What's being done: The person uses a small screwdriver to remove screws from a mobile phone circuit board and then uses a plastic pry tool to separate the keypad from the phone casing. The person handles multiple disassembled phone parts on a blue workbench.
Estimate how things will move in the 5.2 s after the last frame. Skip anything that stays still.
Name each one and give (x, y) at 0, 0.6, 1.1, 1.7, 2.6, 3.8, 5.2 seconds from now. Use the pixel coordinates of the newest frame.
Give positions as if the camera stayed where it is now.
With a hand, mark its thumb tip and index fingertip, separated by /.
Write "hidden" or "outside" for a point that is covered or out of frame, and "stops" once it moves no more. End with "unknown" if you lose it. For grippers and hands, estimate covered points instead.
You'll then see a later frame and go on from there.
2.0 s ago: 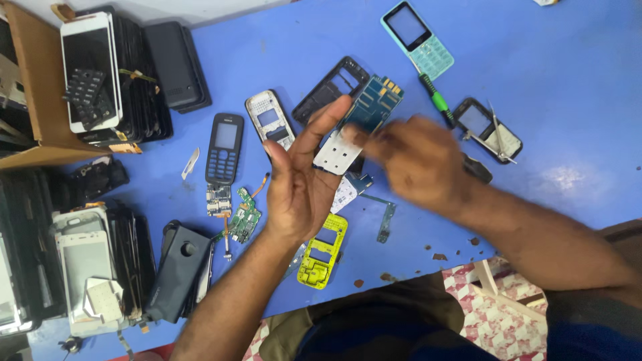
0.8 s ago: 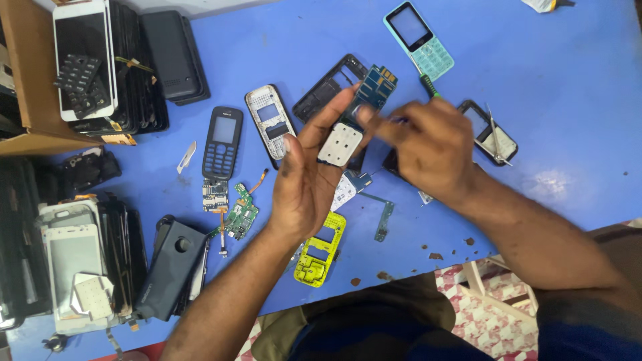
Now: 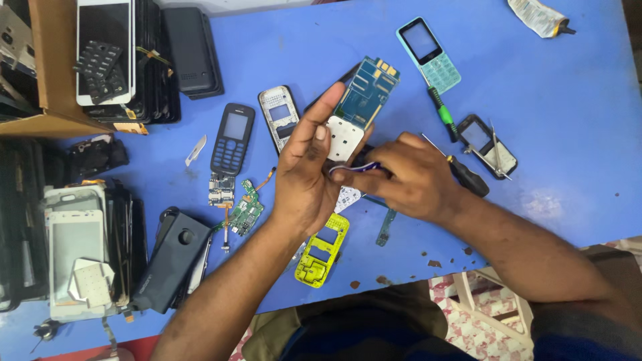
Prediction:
blue phone circuit board: (357, 111) (354, 106) (378, 122) (360, 118) (334, 129) (361, 141) (380, 137)
purple toothbrush: (369, 166) (374, 161) (419, 121) (431, 107) (384, 142) (416, 136) (405, 132)
left hand: (323, 125)/(340, 88) (319, 121)/(333, 86) (345, 135)/(362, 101) (334, 144)/(336, 111) (312, 142)/(318, 114) (373, 173)/(358, 111) (383, 169)/(386, 101)
right hand: (376, 166)/(353, 168) (372, 165)/(349, 164) (408, 126)/(383, 113) (422, 123)/(406, 105) (388, 154)/(374, 152) (408, 137)/(385, 127) (412, 137)/(398, 120)

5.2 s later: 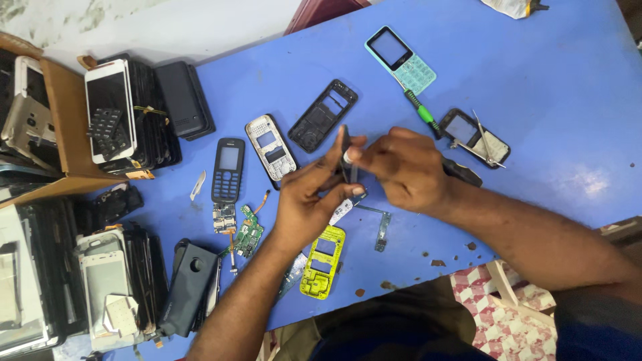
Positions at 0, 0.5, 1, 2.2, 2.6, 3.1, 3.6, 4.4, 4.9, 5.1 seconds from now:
blue phone circuit board: (347, 160) (343, 158) (346, 160) (342, 154) (350, 146) (321, 148) (330, 147) (333, 147) (333, 154) (332, 152)
purple toothbrush: (367, 153) (375, 151) (374, 148) (378, 129) (380, 150) (375, 118) (368, 131) (357, 150) (354, 163) (368, 120)
left hand: (358, 188)/(344, 129) (358, 186)/(353, 144) (356, 187)/(354, 169) (356, 185)/(336, 133) (362, 178)/(330, 116) (336, 161)/(308, 126) (342, 166)/(316, 124) (342, 169)/(318, 125) (344, 174)/(321, 131) (347, 171)/(319, 129)
right hand: (379, 155)/(353, 146) (375, 158)/(350, 143) (371, 154)/(341, 139) (379, 147)/(354, 119) (379, 154)/(354, 146) (374, 135)/(338, 115) (370, 134)/(326, 123) (368, 154)/(343, 156) (359, 159)/(328, 169) (378, 126)/(347, 123)

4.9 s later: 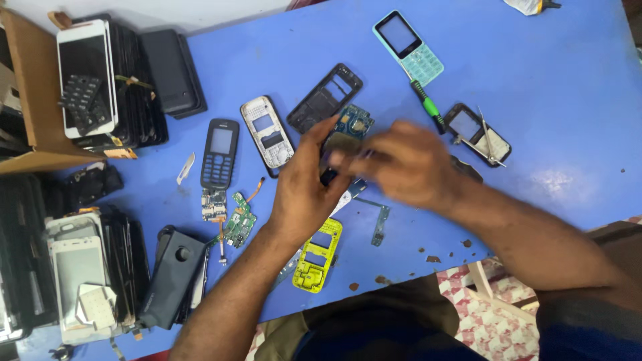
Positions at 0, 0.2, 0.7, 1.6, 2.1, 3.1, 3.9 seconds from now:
blue phone circuit board: (342, 142) (342, 141) (338, 139) (343, 145) (333, 138) (339, 129) (340, 127)
purple toothbrush: (365, 154) (384, 109) (377, 145) (392, 124) (372, 149) (390, 129) (366, 164)
left hand: (351, 166)/(333, 116) (355, 162)/(331, 115) (350, 158)/(326, 112) (354, 164)/(335, 122) (348, 155)/(322, 113) (370, 194)/(322, 98) (283, 186)/(334, 105)
right hand: (370, 151)/(338, 158) (392, 117)/(362, 111) (377, 157)/(344, 148) (391, 130)/(361, 121) (386, 149)/(350, 154) (387, 143)/(354, 135) (368, 168)/(344, 166)

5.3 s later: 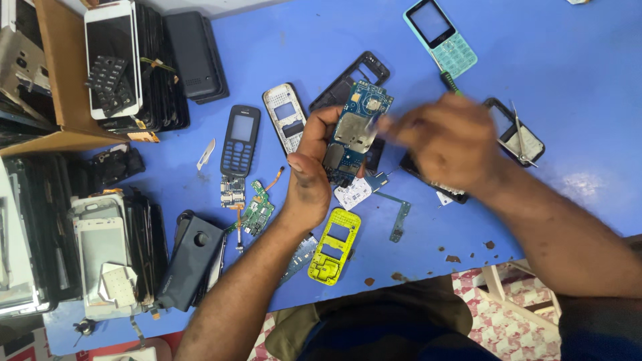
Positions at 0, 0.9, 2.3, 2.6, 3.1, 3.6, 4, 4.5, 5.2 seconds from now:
blue phone circuit board: (356, 131) (336, 114) (346, 112) (358, 123) (368, 125) (372, 129) (364, 135) (353, 129) (343, 124)
purple toothbrush: (399, 125) (375, 156) (380, 154) (421, 108) (417, 86) (423, 95) (419, 100) (415, 97) (393, 139)
left hand: (290, 166)/(351, 115) (304, 115)/(358, 97) (334, 125)/(347, 92) (345, 130)/(358, 103) (357, 136)/(369, 106) (360, 141)/(369, 112) (353, 138)/(360, 110) (340, 129)/(352, 106) (332, 119)/(345, 99)
right hand: (402, 148)/(385, 137) (374, 161)/(351, 159) (378, 161)/(351, 163) (412, 116)/(381, 107) (420, 107)/(395, 81) (414, 107)/(387, 91) (421, 111)/(398, 92) (408, 118)/(381, 97) (392, 143)/(363, 138)

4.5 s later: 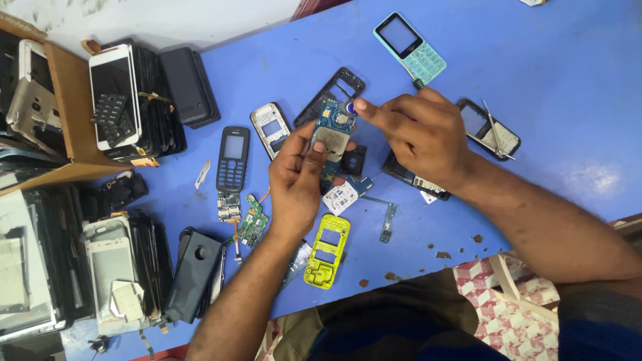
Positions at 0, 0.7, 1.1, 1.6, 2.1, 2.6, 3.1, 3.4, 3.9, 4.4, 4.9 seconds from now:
blue phone circuit board: (330, 143) (320, 140) (325, 140) (322, 153) (320, 155) (343, 145) (338, 140) (338, 143) (339, 143) (331, 141) (327, 139)
purple toothbrush: (381, 108) (366, 148) (365, 147) (375, 132) (372, 132) (368, 131) (364, 130) (359, 142) (378, 109) (365, 146) (383, 102)
left hand: (317, 144)/(327, 123) (308, 136)/(320, 117) (312, 141)/(322, 121) (310, 145)/(318, 129) (305, 143)/(314, 126) (327, 153)/(324, 130) (337, 152)/(332, 120) (336, 152)/(326, 115) (343, 153)/(316, 108) (338, 148)/(317, 103) (337, 147)/(321, 104)
right hand: (379, 128)/(349, 112) (367, 152)/(336, 150) (369, 153)/(336, 150) (375, 141)/(349, 141) (379, 138)/(356, 131) (383, 124)/(363, 96) (378, 131)/(345, 118) (369, 146)/(334, 133) (379, 130)/(346, 116) (373, 140)/(341, 137) (382, 123)/(356, 105)

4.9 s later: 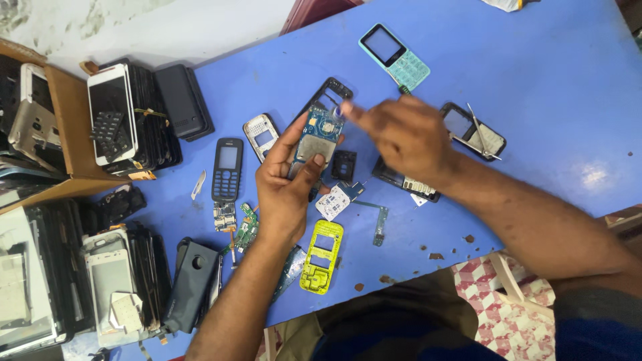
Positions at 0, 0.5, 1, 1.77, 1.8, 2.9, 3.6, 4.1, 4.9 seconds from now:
blue phone circuit board: (315, 149) (312, 146) (310, 149) (314, 152) (313, 153) (307, 139) (305, 137) (303, 138) (287, 134)
purple toothbrush: (367, 112) (357, 135) (349, 159) (359, 123) (359, 123) (347, 164) (363, 156) (351, 168) (369, 104)
left hand: (325, 157)/(308, 116) (324, 155)/(308, 115) (303, 147)/(302, 112) (301, 147)/(309, 117) (301, 149)/(309, 120) (297, 143)/(304, 126) (303, 145)/(302, 132) (303, 145)/(296, 135) (284, 138)/(282, 129)
right hand: (368, 133)/(341, 117) (360, 143)/(328, 134) (354, 156)/(324, 155) (356, 146)/(330, 134) (357, 140)/(332, 126) (349, 170)/(324, 171) (356, 171)/(331, 174) (354, 167)/(324, 172) (374, 117)/(347, 101)

